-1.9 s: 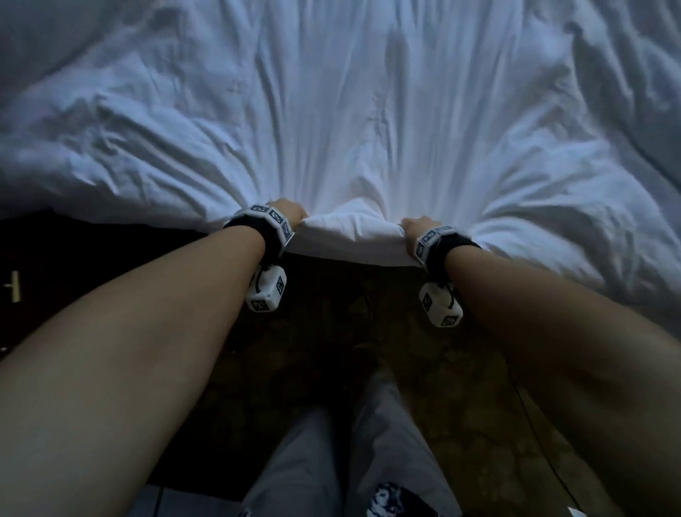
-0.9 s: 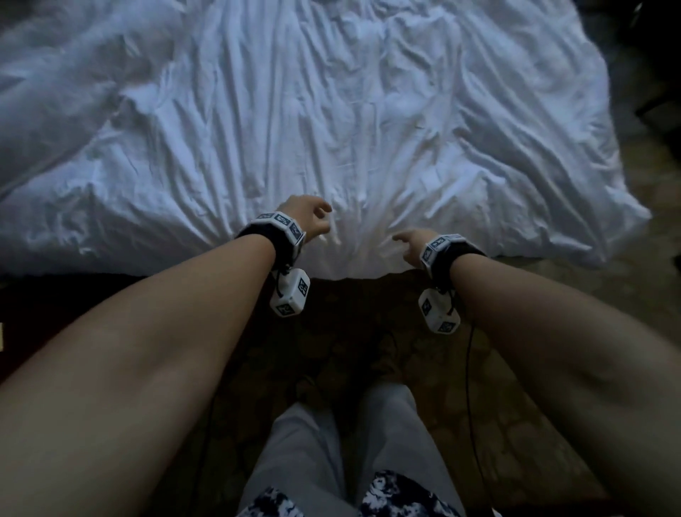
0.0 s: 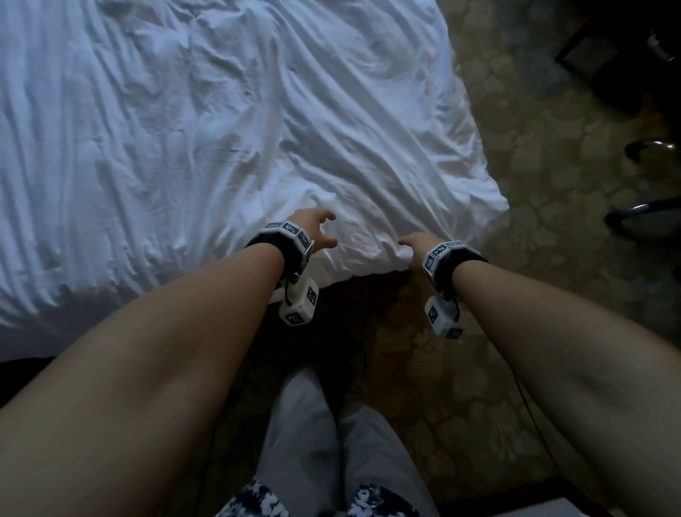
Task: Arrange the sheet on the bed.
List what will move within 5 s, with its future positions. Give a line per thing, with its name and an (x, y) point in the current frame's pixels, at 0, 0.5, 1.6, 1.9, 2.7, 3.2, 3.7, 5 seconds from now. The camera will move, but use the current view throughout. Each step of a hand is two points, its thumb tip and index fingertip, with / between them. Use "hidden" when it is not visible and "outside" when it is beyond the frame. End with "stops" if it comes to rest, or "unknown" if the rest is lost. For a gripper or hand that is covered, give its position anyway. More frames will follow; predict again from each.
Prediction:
white duvet sheet: (202, 123) (202, 123) (324, 163) (198, 21) stops
left hand: (336, 240)/(332, 214) (373, 220)/(366, 196) (397, 242)/(391, 243) (420, 230)/(402, 217) outside unknown
right hand: (412, 262)/(397, 238) (442, 240)/(426, 206) (476, 226)/(464, 225) (476, 224)/(453, 213) (87, 105)/(42, 51) outside outside outside

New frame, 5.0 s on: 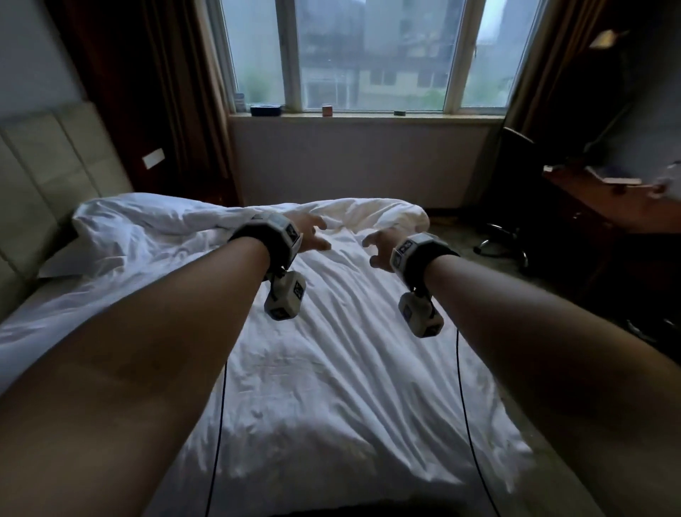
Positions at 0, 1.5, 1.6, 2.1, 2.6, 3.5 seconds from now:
left hand: (329, 248)/(324, 228) (583, 235)/(563, 226) (589, 231)/(569, 223) (545, 201)/(527, 196) (487, 172)/(473, 170) (406, 170)/(394, 172)
right hand: (371, 258)/(367, 241) (603, 236)/(587, 229) (611, 232)/(593, 224) (569, 202)/(553, 199) (504, 171)/(494, 170) (416, 163)/(413, 164)

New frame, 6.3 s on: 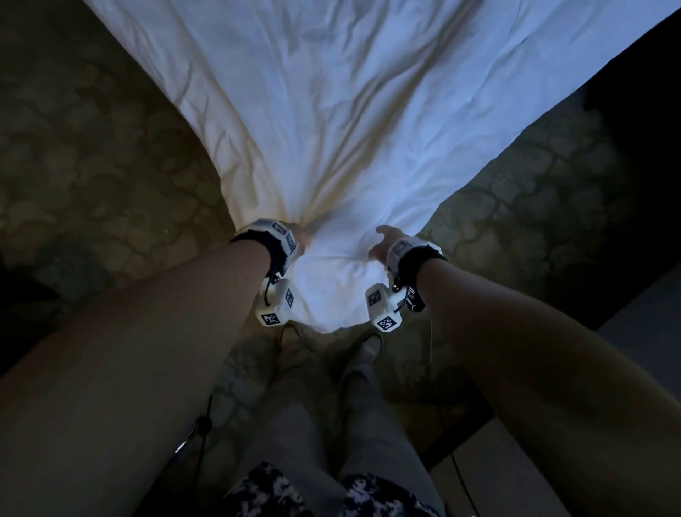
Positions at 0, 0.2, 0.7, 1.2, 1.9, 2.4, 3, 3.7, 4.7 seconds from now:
white duvet sheet: (351, 85) outside outside outside outside outside outside outside outside
left hand: (298, 246)/(299, 234) (357, 225)/(348, 198) (590, 57)/(571, 10) outside outside outside outside outside outside
right hand: (375, 249)/(381, 229) (415, 228)/(416, 204) (634, 80)/(631, 46) outside outside outside outside outside outside

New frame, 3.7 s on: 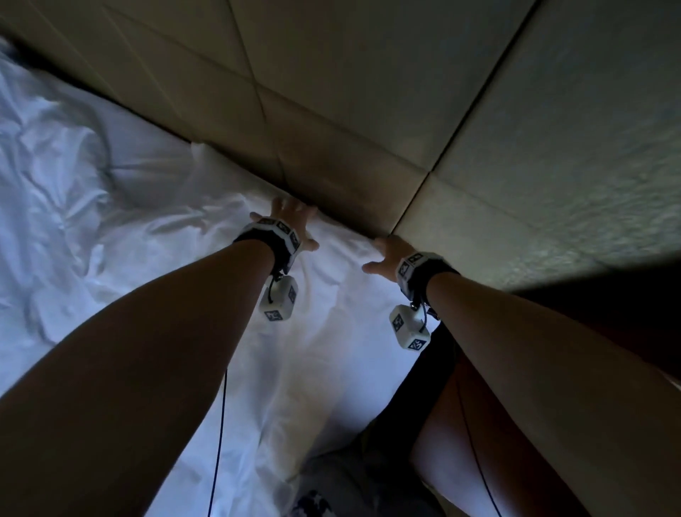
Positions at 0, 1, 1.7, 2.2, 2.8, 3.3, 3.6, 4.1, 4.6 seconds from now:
white duvet sheet: (117, 250) (145, 264) (166, 252) (166, 252) (184, 229) (55, 356) (55, 356) (55, 356) outside
left hand: (316, 248)/(311, 208) (420, 215)/(417, 191) (436, 254)/(430, 225) (343, 257)/(340, 220) (348, 222)/(352, 225) (338, 294)/(324, 272) (293, 428)/(274, 404) outside outside/(247, 515)
right hand: (360, 267)/(377, 239) (458, 239)/(461, 242) (476, 276)/(476, 255) (385, 270)/(395, 242) (401, 243)/(405, 248) (390, 306)/(383, 289) (352, 422)/(335, 403) (312, 497)/(288, 475) (301, 456)/(294, 450)

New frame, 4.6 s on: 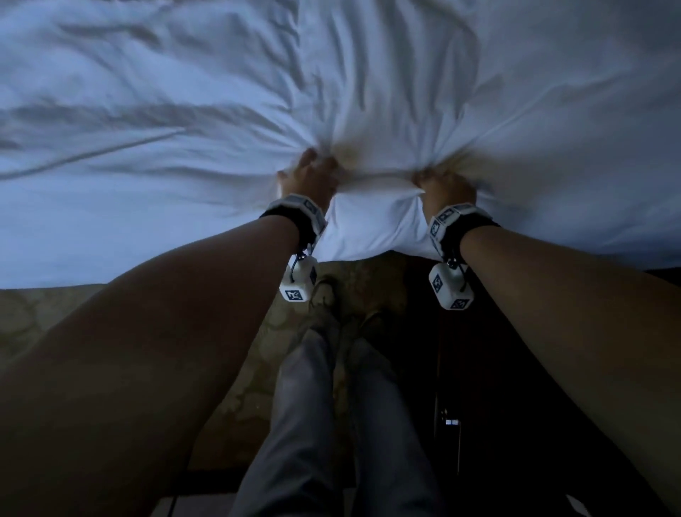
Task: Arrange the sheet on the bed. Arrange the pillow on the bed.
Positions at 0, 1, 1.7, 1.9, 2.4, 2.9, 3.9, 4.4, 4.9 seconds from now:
white duvet sheet: (309, 96) outside outside outside outside outside hidden hidden hidden
left hand: (331, 188)/(335, 173) (395, 230)/(381, 157) outside outside outside outside outside unknown
right hand: (427, 192)/(417, 185) (510, 252)/(493, 209) outside outside outside outside unknown

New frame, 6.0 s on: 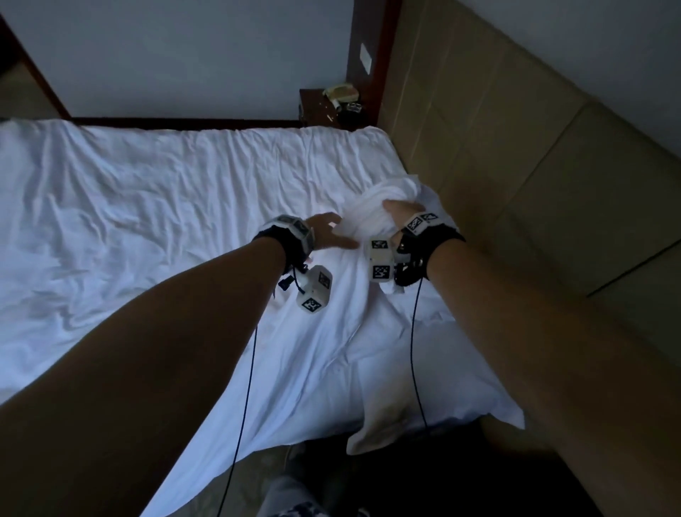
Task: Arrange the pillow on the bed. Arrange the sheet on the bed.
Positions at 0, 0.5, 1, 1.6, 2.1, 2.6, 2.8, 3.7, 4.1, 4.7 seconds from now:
white duvet sheet: (181, 224) (179, 209) (209, 182) (272, 154) (301, 158) (289, 163) stops
left hand: (359, 241)/(341, 220) (270, 232)/(268, 228) (295, 174)/(297, 182) (346, 132)/(349, 138) (349, 154)/(350, 161) (368, 171)/(362, 165) (377, 170)/(369, 163) (245, 220)/(231, 208) (107, 295)/(99, 282) (65, 373)/(68, 366)
right hand: (381, 199)/(388, 211) (393, 190)/(393, 191) (413, 168)/(400, 156) (418, 150)/(417, 150) (402, 160)/(405, 156) (392, 175)/(401, 166) (393, 173)/(401, 165) (286, 222)/(286, 203) (176, 293)/(177, 270) (142, 351)/(125, 339)

